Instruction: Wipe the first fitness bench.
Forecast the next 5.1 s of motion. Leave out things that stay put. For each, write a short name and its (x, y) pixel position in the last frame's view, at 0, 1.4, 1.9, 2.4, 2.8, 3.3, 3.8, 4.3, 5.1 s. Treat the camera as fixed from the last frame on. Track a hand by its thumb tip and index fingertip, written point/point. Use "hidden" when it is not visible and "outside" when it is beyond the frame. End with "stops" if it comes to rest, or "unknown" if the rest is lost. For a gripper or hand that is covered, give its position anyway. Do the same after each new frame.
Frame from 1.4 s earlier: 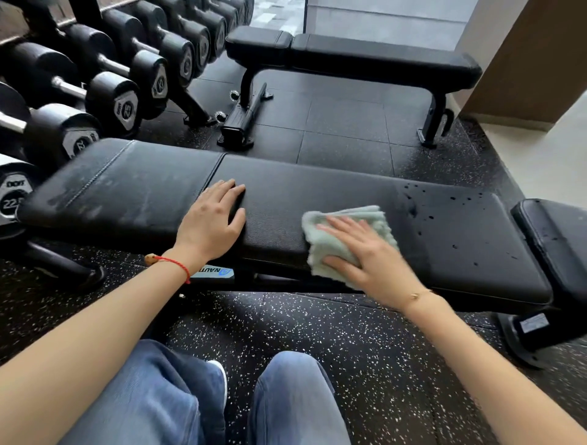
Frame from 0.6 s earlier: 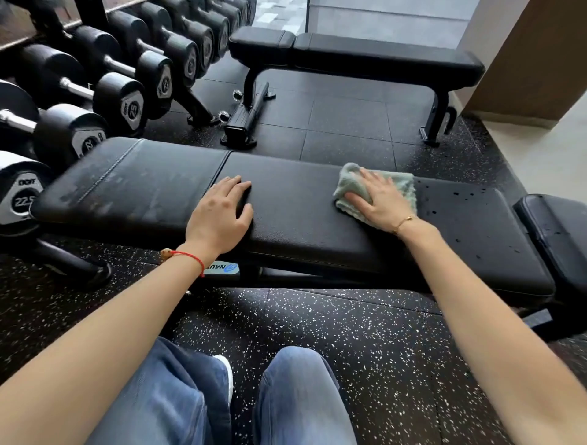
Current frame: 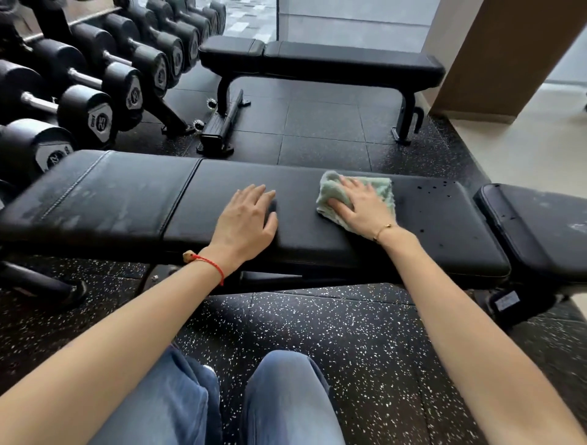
light green cleaning cloth: (356, 200) (404, 247) (448, 230) (453, 221) (439, 226) (455, 230) (461, 253) (469, 252) (426, 196)
left hand: (272, 215)/(269, 193) (294, 215)/(291, 192) (345, 212)/(341, 187) (365, 214)/(355, 190) (369, 215)/(354, 192) (371, 217)/(351, 197) (362, 218)/(348, 196) stops
right hand: (330, 201)/(336, 177) (371, 261)/(373, 223) (418, 219)/(440, 198) (426, 213)/(441, 192) (419, 237)/(406, 206) (438, 244)/(417, 210) (439, 290)/(431, 240) (448, 284)/(436, 238) (405, 196)/(403, 172)

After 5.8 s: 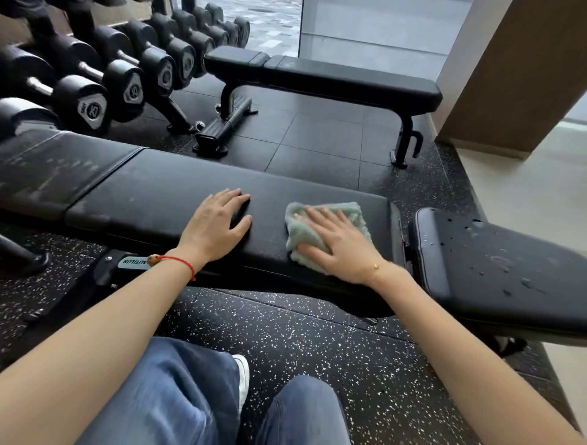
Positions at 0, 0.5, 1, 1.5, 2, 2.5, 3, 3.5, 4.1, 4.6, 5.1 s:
light green cleaning cloth: (327, 235) (325, 261) (336, 261) (343, 245) (343, 234) (357, 248) (294, 256) (276, 249) (297, 227) (319, 205) (276, 247)
left hand: (248, 217)/(246, 195) (249, 217)/(245, 197) (272, 215)/(269, 195) (278, 219)/(276, 197) (279, 220)/(276, 198) (278, 222)/(275, 201) (231, 209)/(226, 191) stops
right hand: (299, 247)/(298, 209) (296, 294)/(296, 242) (305, 291)/(307, 241) (314, 252)/(313, 215) (316, 238)/(318, 203) (328, 257)/(327, 217) (273, 289)/(269, 240) (246, 282)/(250, 232) (269, 234)/(271, 203) (292, 209)/(298, 184) (239, 277)/(245, 223)

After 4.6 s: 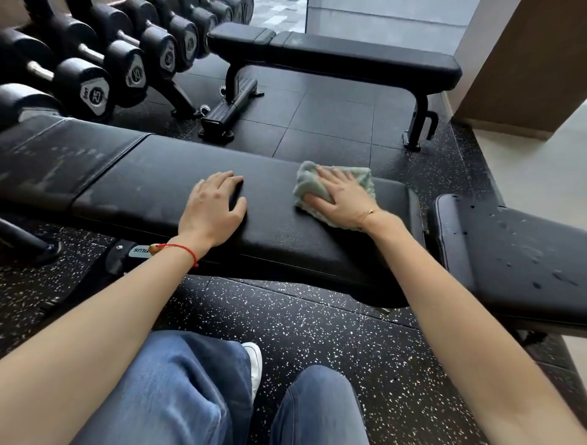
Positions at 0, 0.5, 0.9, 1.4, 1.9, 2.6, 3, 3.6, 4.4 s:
light green cleaning cloth: (334, 193) (289, 238) (374, 255) (383, 213) (399, 226) (312, 244) (330, 248) (340, 201) (350, 245)
left hand: (241, 198)/(238, 179) (242, 197)/(239, 177) (242, 197)/(238, 176) (283, 203)/(281, 179) (283, 203)/(282, 181) (253, 198)/(248, 179) (250, 198)/(246, 178) (249, 199)/(245, 179) (264, 196)/(257, 179)
right hand: (306, 197)/(311, 170) (252, 268)/(256, 213) (332, 277)/(340, 221) (347, 210)/(361, 180) (372, 220)/(376, 191) (278, 278)/(278, 224) (289, 281)/(294, 224) (309, 201)/(319, 172) (326, 260)/(320, 218)

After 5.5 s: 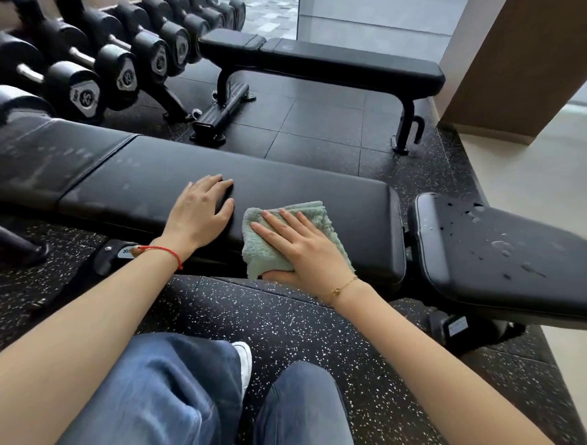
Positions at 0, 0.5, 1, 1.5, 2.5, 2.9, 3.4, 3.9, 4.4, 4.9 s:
light green cleaning cloth: (293, 240) (299, 238) (347, 235) (488, 271) (476, 237) (486, 230) (483, 280) (480, 282) (497, 274) (491, 235)
left hand: (229, 201)/(228, 182) (230, 202)/(230, 183) (230, 202)/(229, 181) (359, 227)/(359, 202) (390, 234)/(380, 207) (398, 239)/(380, 209) (391, 236)/(381, 209) (390, 235)/(381, 208) (390, 235)/(381, 207) (398, 239)/(380, 210)
right hand: (263, 274)/(259, 223) (261, 267)/(263, 217) (306, 242)/(317, 211) (449, 276)/(466, 242) (446, 235)/(448, 205) (459, 226)/(460, 199) (452, 316)/(439, 262) (442, 312)/(436, 259) (468, 281)/(448, 237) (462, 232)/(464, 202)

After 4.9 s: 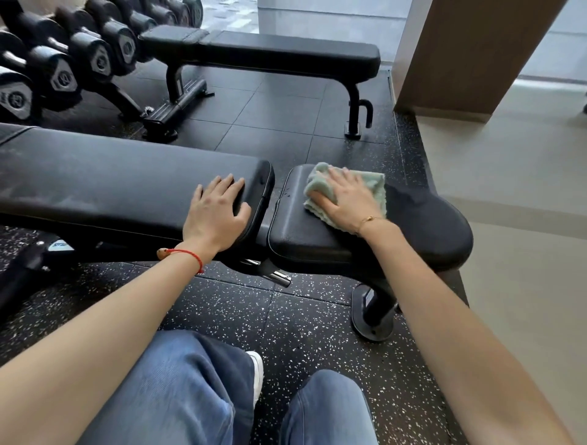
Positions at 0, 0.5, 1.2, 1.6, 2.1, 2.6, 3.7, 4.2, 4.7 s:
light green cleaning cloth: (345, 195) (334, 208) (311, 238) (321, 190) (322, 187) (406, 214) (328, 237) (371, 243) (400, 244)
left hand: (245, 203)/(241, 179) (244, 203)/(239, 179) (243, 202)/(239, 178) (243, 201)/(239, 178) (243, 202)/(240, 179) (287, 205)/(286, 182) (245, 203)/(240, 178) (243, 202)/(236, 182) (243, 203)/(235, 182)
right hand: (312, 193)/(323, 167) (295, 215)/(298, 182) (279, 270)/(282, 223) (288, 189)/(298, 164) (288, 186)/(298, 162) (373, 202)/(392, 180) (289, 270)/(288, 222) (331, 277)/(334, 221) (358, 274)/(371, 221)

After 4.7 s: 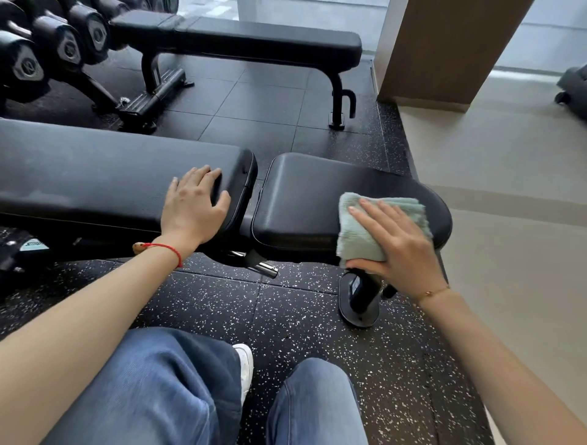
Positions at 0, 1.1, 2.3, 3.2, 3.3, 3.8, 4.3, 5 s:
light green cleaning cloth: (382, 229) (344, 183) (379, 172) (404, 178) (404, 176) (265, 147) (200, 134) (208, 135)
left hand: (225, 192)/(216, 172) (221, 173)/(214, 156) (245, 148)/(238, 151) (242, 161)/(236, 157) (241, 158)/(238, 155) (157, 131)/(157, 138) (62, 128)/(65, 120) (66, 132)/(69, 125)
right hand: (342, 260)/(354, 207) (317, 184)/(316, 158) (353, 166)/(361, 171) (383, 166)/(385, 179) (379, 163)/(381, 178) (238, 133)/(249, 145) (167, 126)/(193, 140) (177, 126)/(205, 142)

